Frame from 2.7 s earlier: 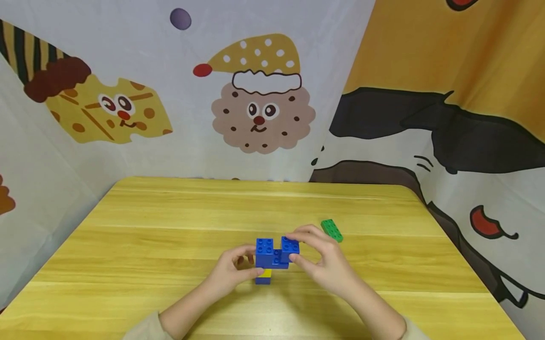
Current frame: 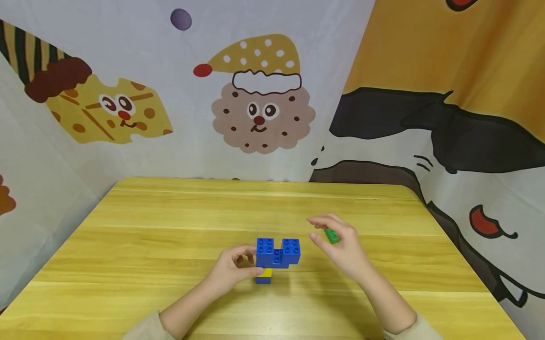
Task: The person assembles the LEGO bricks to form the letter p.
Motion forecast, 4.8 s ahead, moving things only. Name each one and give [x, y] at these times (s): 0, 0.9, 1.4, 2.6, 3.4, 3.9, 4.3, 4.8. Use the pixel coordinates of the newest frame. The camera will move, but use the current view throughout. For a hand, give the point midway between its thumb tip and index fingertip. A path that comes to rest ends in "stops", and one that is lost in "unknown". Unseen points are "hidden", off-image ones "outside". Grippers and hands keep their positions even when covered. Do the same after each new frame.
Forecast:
flat green LEGO brick: [332, 233] [331, 228] [332, 229] [330, 230] [325, 224] [322, 221] [318, 222] [311, 225]
right hand: [311, 230] [326, 224] [331, 227] [332, 231] [330, 224] [326, 222] [322, 223] [316, 228]

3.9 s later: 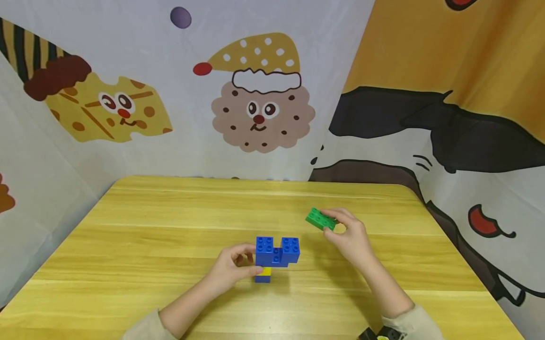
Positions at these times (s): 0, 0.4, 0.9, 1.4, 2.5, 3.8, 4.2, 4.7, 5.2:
flat green LEGO brick: [321, 220] [317, 221] [311, 224] [300, 229] [278, 238] [274, 241] stops
right hand: [325, 221] [322, 222] [316, 227] [305, 231] [281, 239] [277, 244] stops

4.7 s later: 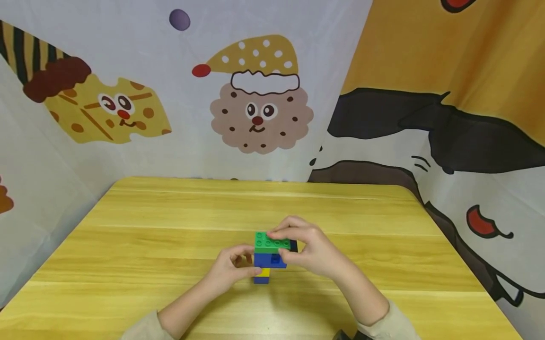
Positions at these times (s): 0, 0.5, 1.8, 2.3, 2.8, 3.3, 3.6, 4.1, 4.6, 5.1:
blue and yellow LEGO assembly: [265, 263] [265, 264] [265, 263] [267, 260] [271, 252] [274, 248] [272, 247] [272, 250] stops
blue square LEGO brick: [293, 247] [293, 247] [292, 249] [293, 246] [294, 236] [294, 232] [291, 231] [289, 236] [290, 241] [289, 241]
flat green LEGO brick: [272, 243] [272, 243] [273, 242] [275, 234] [278, 221] [281, 217] [278, 217] [277, 223] [278, 229] [277, 228]
left hand: [262, 263] [263, 263] [261, 260] [263, 256] [268, 245] [269, 236] [268, 235] [270, 240] stops
right hand: [275, 245] [276, 245] [290, 247] [292, 239] [294, 224] [295, 220] [293, 223] [291, 229] [289, 234] [289, 234]

